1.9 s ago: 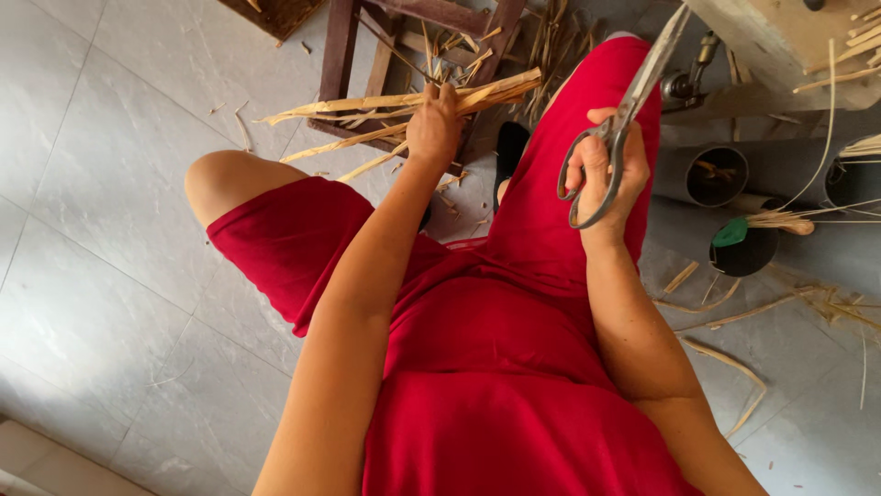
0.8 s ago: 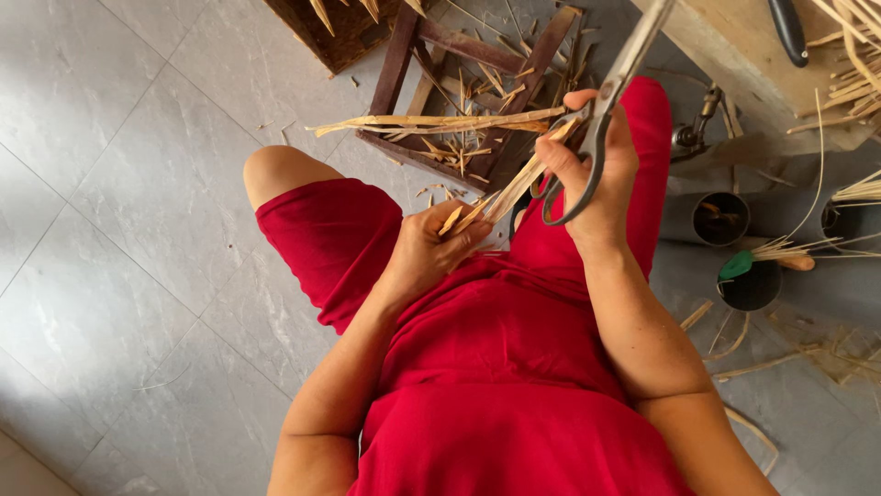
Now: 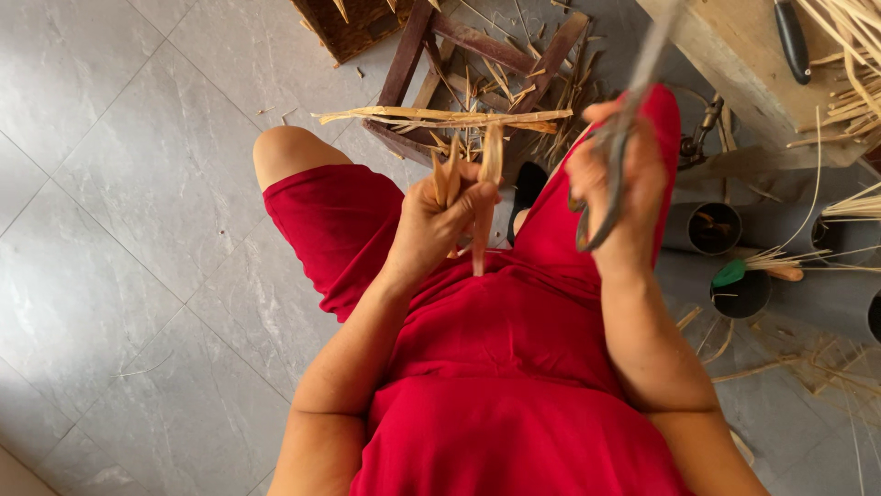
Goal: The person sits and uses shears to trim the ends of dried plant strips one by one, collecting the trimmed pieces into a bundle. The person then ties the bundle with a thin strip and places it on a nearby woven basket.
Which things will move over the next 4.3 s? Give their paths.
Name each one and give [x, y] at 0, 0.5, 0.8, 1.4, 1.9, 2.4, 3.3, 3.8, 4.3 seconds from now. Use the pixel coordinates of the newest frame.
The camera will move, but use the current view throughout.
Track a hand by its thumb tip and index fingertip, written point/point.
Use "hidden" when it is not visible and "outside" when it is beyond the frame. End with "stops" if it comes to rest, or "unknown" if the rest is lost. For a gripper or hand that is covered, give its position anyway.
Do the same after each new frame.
large metal shears: [622, 121] [506, 178] [505, 180] [519, 185] [543, 165] [544, 154] [549, 154] [512, 184] [513, 188]
small bunch of pointed dried strips: [461, 186] [454, 170] [454, 172] [460, 175] [462, 174] [487, 167] [458, 170] stops
left hand: [488, 187]/[493, 189] [480, 164]/[481, 165] [483, 163]/[486, 167] [492, 177]/[491, 182] [490, 176]/[503, 173] [506, 161]/[489, 142] [481, 170]/[485, 152] [482, 160]/[488, 152] [485, 162]/[489, 163]
right hand: [568, 159]/[587, 123] [478, 227]/[509, 166] [478, 225]/[503, 172] [490, 216]/[509, 175] [510, 207]/[512, 178] [506, 190]/[517, 165] [503, 202]/[515, 170] [487, 222]/[506, 171] [486, 220]/[503, 180]

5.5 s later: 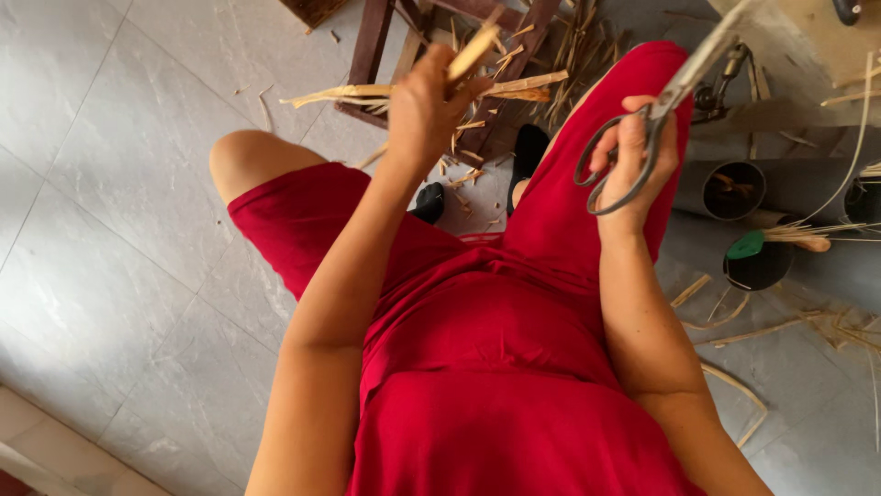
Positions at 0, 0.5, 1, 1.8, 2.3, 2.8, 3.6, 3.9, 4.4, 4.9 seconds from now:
large metal shears: [658, 113] [635, 112] [602, 114] [497, 166] [492, 172] [496, 170] [511, 148] [514, 148] [497, 179] [499, 178]
small bunch of pointed dried strips: [447, 80] [453, 108] [442, 84] [424, 144] [416, 158] [421, 159] [427, 167] [429, 170] [422, 159] [424, 159]
dried plant strip: [385, 91] [442, 96] [487, 46] [458, 122] [454, 149] [464, 158] [474, 159] [480, 152] [457, 142] [460, 142]
left hand: [480, 75]/[452, 73] [492, 92]/[490, 76] [463, 82]/[446, 85] [459, 134]/[463, 126] [454, 149]/[468, 152] [463, 157]/[472, 159] [467, 161]/[482, 144] [482, 173]/[470, 147] [457, 150]/[461, 147] [460, 150]/[467, 153]
right hand: [636, 115]/[628, 109] [602, 125]/[602, 113] [566, 133]/[579, 113] [466, 195]/[489, 138] [456, 212]/[487, 146] [462, 207]/[486, 154] [484, 198]/[488, 164] [480, 186]/[493, 152] [470, 217]/[482, 156] [470, 213]/[483, 166]

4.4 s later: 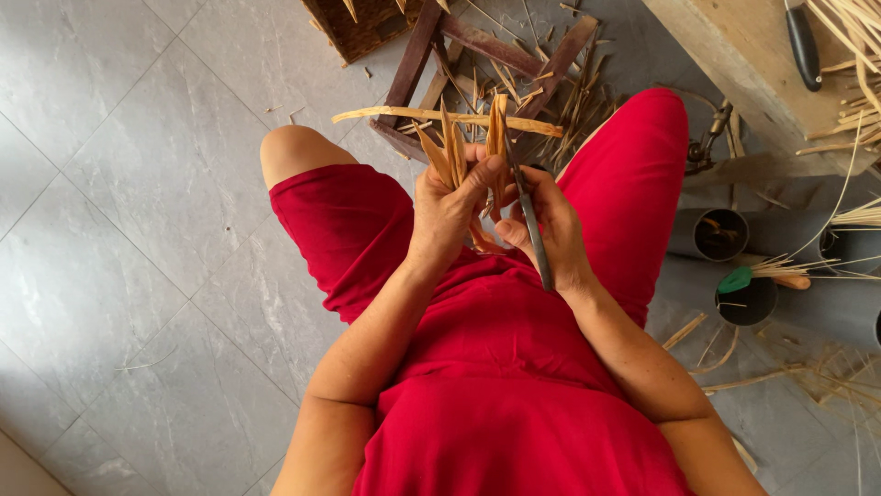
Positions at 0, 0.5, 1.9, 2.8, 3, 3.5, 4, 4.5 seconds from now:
large metal shears: [523, 193] [524, 193] [634, 146] [540, 185] [536, 181] [540, 174] [558, 162] [552, 162]
small bunch of pointed dried strips: [458, 168] [460, 168] [475, 156] [475, 159] [474, 162] [475, 170] stops
dried plant strip: [443, 116] [443, 116] [460, 124] [518, 134] [519, 139] [519, 147] [521, 153] [516, 168]
left hand: [491, 162]/[494, 161] [495, 162]/[499, 166] [522, 145]/[513, 121] [501, 157]/[503, 154] [501, 167]/[502, 162] [506, 174]/[503, 177] [512, 178]/[515, 182] [504, 181]/[524, 165]
right hand: [497, 223]/[510, 173] [497, 220]/[508, 183] [619, 155]/[604, 150] [511, 209]/[530, 159] [506, 211]/[532, 158] [516, 213]/[528, 167] [524, 202]/[532, 170] [530, 206]/[519, 170]

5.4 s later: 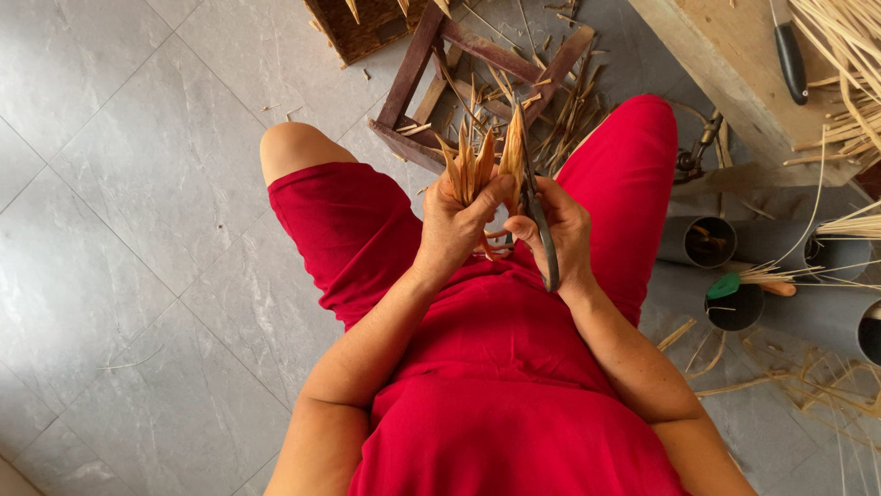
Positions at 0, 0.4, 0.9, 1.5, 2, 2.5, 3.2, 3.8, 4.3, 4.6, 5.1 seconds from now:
large metal shears: [530, 186] [530, 187] [554, 174] [543, 175] [546, 171] [514, 189] [512, 189] [519, 189] [577, 146] [693, 30] outside
small bunch of pointed dried strips: [472, 176] [471, 177] [465, 178] [479, 182] [488, 185] [466, 175] [462, 176] [467, 175] [442, 165] [328, 175] [88, 3]
dried plant strip: [512, 158] [511, 159] [517, 165] [531, 171] hidden hidden hidden hidden hidden hidden hidden
left hand: [505, 181]/[503, 177] [503, 183]/[501, 181] [492, 182]/[500, 173] [507, 184]/[506, 176] [515, 196]/[512, 182] [494, 175]/[490, 183] [491, 177]/[487, 195] [502, 186]/[501, 202] [460, 160]/[473, 161] [326, 150]/[341, 146] [142, 6]/[152, 9]
right hand: [509, 222]/[513, 184] [510, 223]/[512, 193] [515, 207]/[527, 178] [506, 202]/[521, 183] [511, 197]/[526, 175] [490, 224]/[513, 182] [485, 226]/[510, 188] [489, 224]/[515, 189] [547, 163]/[567, 138] [672, 40]/[708, 7] outside

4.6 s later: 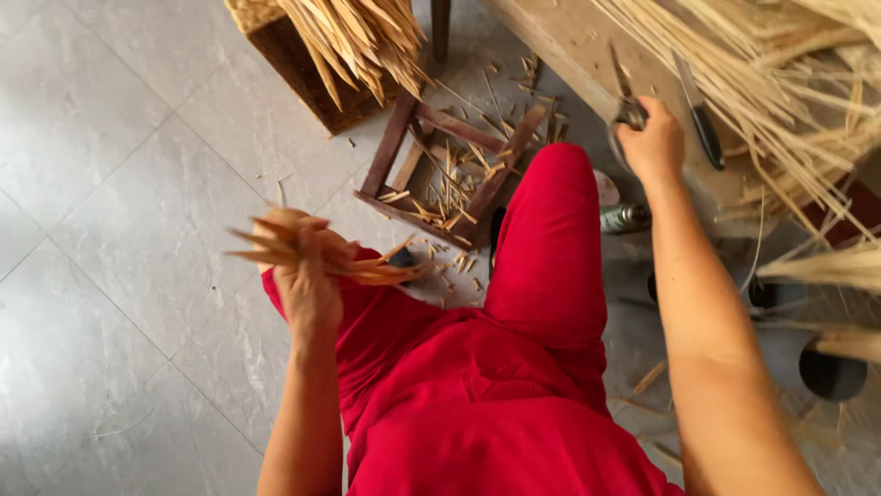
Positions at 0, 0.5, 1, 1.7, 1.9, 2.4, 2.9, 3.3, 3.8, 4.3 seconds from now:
large metal shears: [626, 110] [643, 80] stops
small bunch of pointed dried strips: [314, 252] [123, 166] [355, 54] hidden hidden hidden hidden hidden hidden hidden
large bundle of dried strips: [358, 34] [358, 34] [358, 34] outside outside [346, 3] outside [405, 48] [415, 162] [380, 154]
left hand: [311, 231]/[325, 225] [164, 165]/[171, 162] [443, 187]/[462, 158] outside outside outside outside [402, 64]/outside [444, 237]/[348, 139] [427, 224]/[331, 118]
right hand: [611, 118]/[637, 92] [607, 74]/[633, 51] [350, 67]/[347, 74] outside outside outside outside [421, 43]/outside [419, 240]/[413, 157] [371, 235]/[354, 164]

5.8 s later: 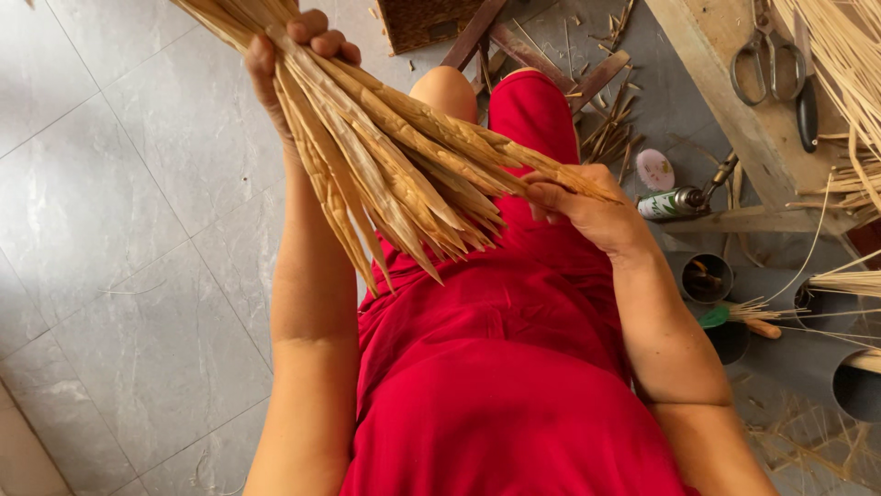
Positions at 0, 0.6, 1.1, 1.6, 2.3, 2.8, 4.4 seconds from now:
large bundle of dried strips: [324, 90] [317, 95] [340, 108] [373, 106] [357, 84] [359, 113] [436, 162]
long dried plant strip: [509, 152] [560, 174] [647, 63] hidden hidden hidden hidden
left hand: [255, 46]/[288, 0] [275, 67]/[288, 6] [297, 87]/[327, 24] [347, 105]/[387, 57] [333, 146]/[362, 129] [338, 179]/[356, 155] [375, 201]/[389, 142]
right hand: [534, 191]/[521, 188] [727, 266]/[710, 268] [690, 194]/[687, 176] [514, 237]/[497, 215] unknown

